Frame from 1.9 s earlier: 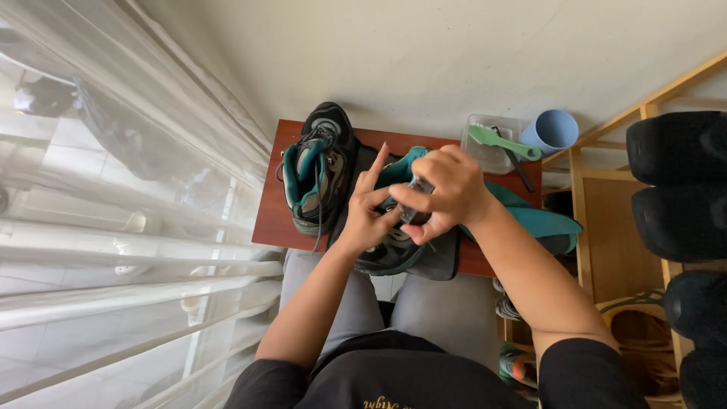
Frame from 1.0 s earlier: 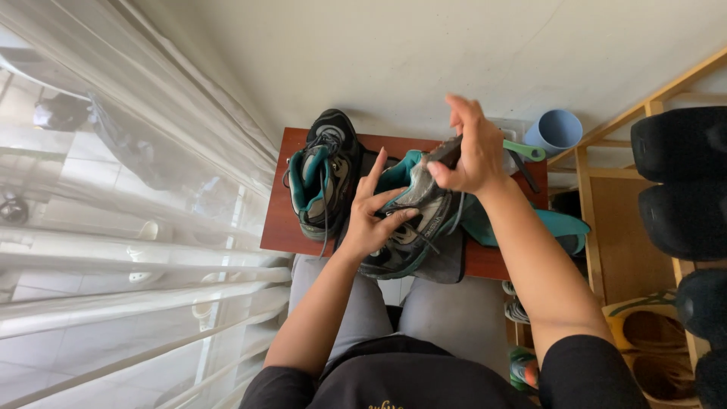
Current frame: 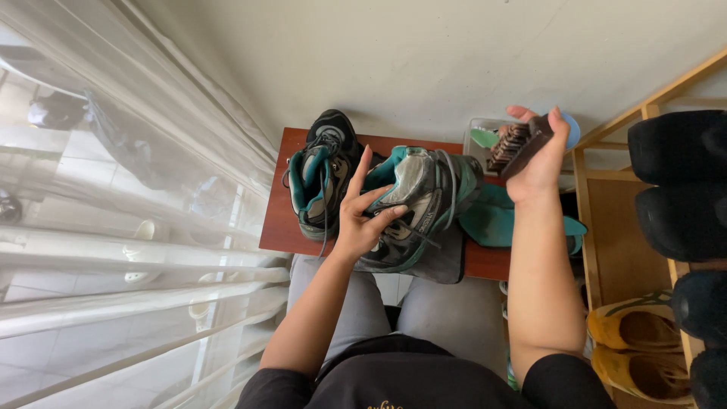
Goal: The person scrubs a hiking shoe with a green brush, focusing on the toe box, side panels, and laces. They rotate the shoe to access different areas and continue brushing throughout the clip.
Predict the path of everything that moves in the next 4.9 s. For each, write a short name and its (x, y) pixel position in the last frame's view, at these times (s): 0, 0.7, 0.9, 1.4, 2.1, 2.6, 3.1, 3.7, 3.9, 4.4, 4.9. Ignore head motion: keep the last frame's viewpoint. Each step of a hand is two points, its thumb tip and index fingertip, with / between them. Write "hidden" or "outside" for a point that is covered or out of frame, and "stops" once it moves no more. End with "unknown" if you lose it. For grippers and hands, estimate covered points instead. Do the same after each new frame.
gray and teal hiking shoe: (418, 204) (427, 202) (422, 204) (419, 203) (367, 183) (403, 183) (400, 173) (425, 186) (414, 192) (405, 197) (397, 192)
dark brown bristle brush: (519, 147) (504, 201) (500, 215) (492, 208) (461, 196) (457, 205) (514, 226) (522, 219) (494, 222) (463, 216) (456, 183)
left hand: (403, 203)/(399, 184) (430, 252)/(376, 218) (434, 238)/(382, 185) (424, 227)/(386, 194) (341, 179)/(322, 152) (403, 210)/(355, 142) (365, 170)/(357, 170) (373, 201)/(383, 200) (370, 206)/(371, 203) (386, 221)/(374, 226) (401, 231)/(394, 237)
right hand: (557, 110)/(515, 109) (544, 183)/(490, 146) (538, 200)/(484, 158) (541, 180)/(481, 177) (457, 193)/(476, 169) (432, 202)/(464, 180) (490, 216)/(522, 206) (536, 218)/(556, 206) (478, 217)/(502, 204) (431, 227)/(460, 207) (438, 194)/(455, 173)

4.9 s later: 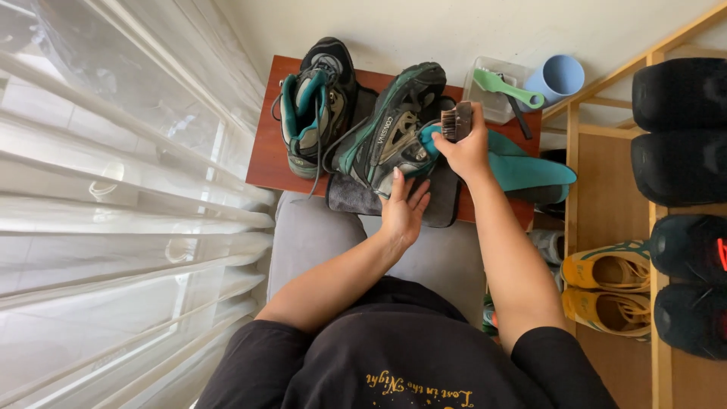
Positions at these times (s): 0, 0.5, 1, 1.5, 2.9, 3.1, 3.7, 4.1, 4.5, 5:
gray and teal hiking shoe: (395, 131) (407, 126) stops
dark brown bristle brush: (457, 123) (485, 129) (515, 81) (483, 92) (420, 137) (398, 161) (421, 133) (423, 121) (430, 117) (460, 113)
left hand: (398, 170)/(387, 180) (423, 175)/(416, 118) (409, 187)/(408, 104) (405, 187)/(410, 103) (404, 190)/(407, 105) (402, 191)/(404, 104) (397, 193)/(405, 103) (398, 191)/(401, 100) stops
right hand: (437, 135)/(457, 112) (455, 132)/(492, 110) (508, 88)/(522, 70) (484, 101)/(487, 84) (410, 151)/(421, 126) (391, 178)/(395, 151) (410, 155)/(421, 119) (411, 135)/(431, 103) (415, 128)/(438, 100) (471, 87)/(475, 100)

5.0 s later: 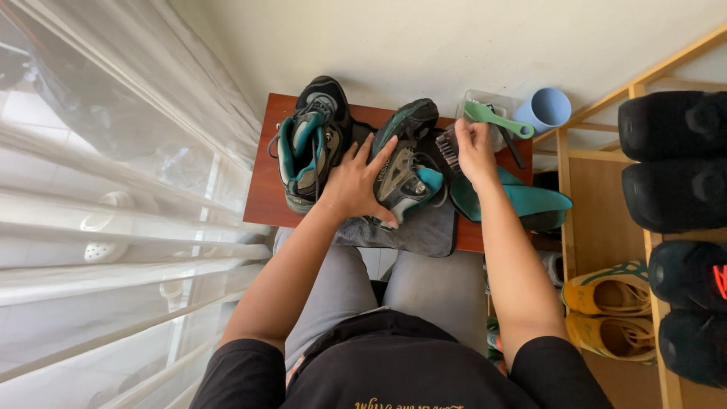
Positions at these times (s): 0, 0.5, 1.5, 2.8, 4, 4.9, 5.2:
dark brown bristle brush: (452, 147) (466, 139) (483, 129) (490, 126) stops
green handled brush: (498, 119) (498, 119) (498, 119) (434, 166) (405, 164) (431, 121) (435, 125)
right hand: (462, 122)/(465, 133) (450, 139)/(471, 129) (503, 122)/(508, 125) (443, 155)/(462, 153) (385, 187)/(403, 159) (413, 141)/(437, 129) (410, 144)/(435, 123)

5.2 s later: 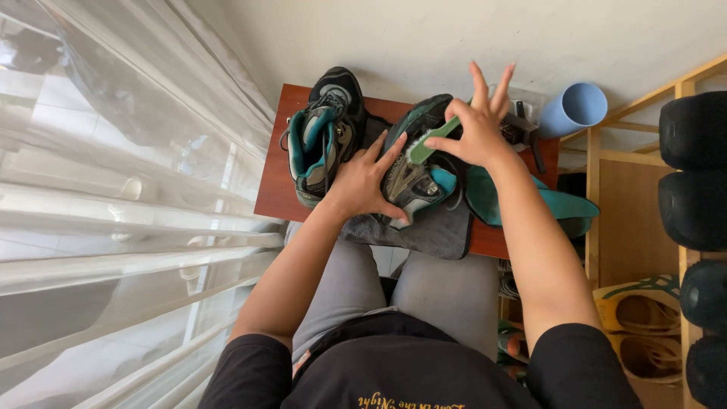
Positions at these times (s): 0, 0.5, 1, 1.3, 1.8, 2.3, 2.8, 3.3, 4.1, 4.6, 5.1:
green handled brush: (437, 136) (421, 163) (421, 159) (409, 172) (432, 142) (428, 154) (420, 174) (434, 157) (415, 177) (427, 152) (434, 145)
right hand: (425, 142)/(453, 120) (408, 173)/(434, 148) (407, 168)/(434, 144) (399, 180)/(422, 156) (421, 146)/(448, 135) (414, 163)/(440, 144) (406, 177)/(433, 164) (417, 164)/(444, 147) (398, 188)/(429, 161) (408, 162)/(440, 141) (416, 152)/(450, 138)

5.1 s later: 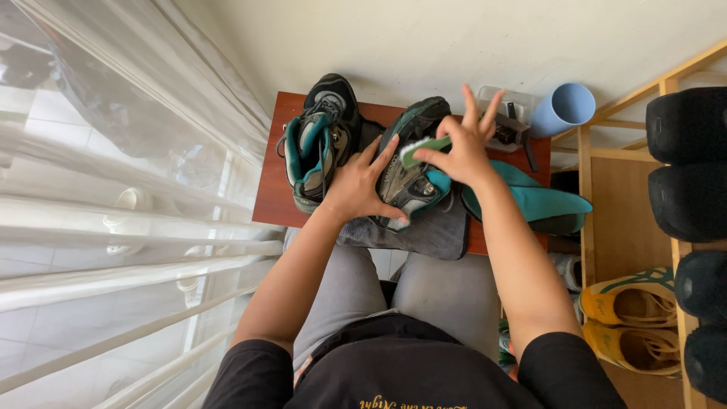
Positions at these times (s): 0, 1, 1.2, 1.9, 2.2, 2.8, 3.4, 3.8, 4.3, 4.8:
green handled brush: (429, 148) (428, 128) (406, 166) (411, 162) (434, 125) (440, 128) (432, 136) (406, 151) (423, 118) (458, 91)
left hand: (407, 221)/(395, 137) (408, 218)/(380, 131) (407, 218)/(378, 130) (407, 217)/(381, 129) (409, 217)/(381, 130) (407, 218)/(382, 134) (408, 216)/(381, 132) (407, 216)/(378, 133) (409, 217)/(373, 126) (409, 215)/(375, 126)
right hand: (412, 155)/(444, 140) (414, 127)/(444, 124) (387, 177)/(413, 158) (396, 159)/(422, 148) (420, 125)/(449, 121) (423, 129)/(453, 120) (417, 143)/(441, 133) (386, 158)/(413, 143) (408, 117)/(434, 116) (447, 88)/(472, 95)

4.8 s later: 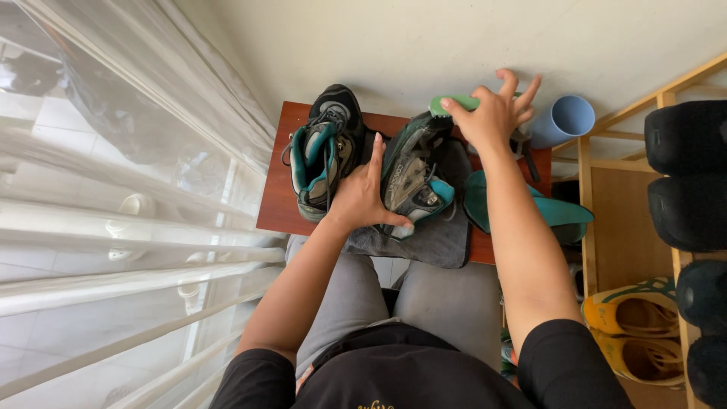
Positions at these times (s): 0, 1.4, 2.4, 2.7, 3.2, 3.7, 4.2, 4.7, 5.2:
green handled brush: (460, 103) (419, 136) (429, 126) (403, 150) (424, 123) (432, 118) (422, 144) (408, 176) (430, 146)
left hand: (412, 225)/(379, 137) (411, 225)/(385, 145) (414, 226)/(372, 140) (412, 230)/(367, 147) (415, 227)/(366, 146) (418, 227)/(369, 146) (416, 227)/(373, 146) stops
right hand: (450, 100)/(474, 107) (406, 132)/(435, 153) (412, 135)/(443, 120) (386, 162)/(414, 147) (405, 129)/(435, 128) (411, 130)/(447, 115) (402, 154)/(435, 139) (392, 190)/(418, 167) (413, 155)/(444, 142)

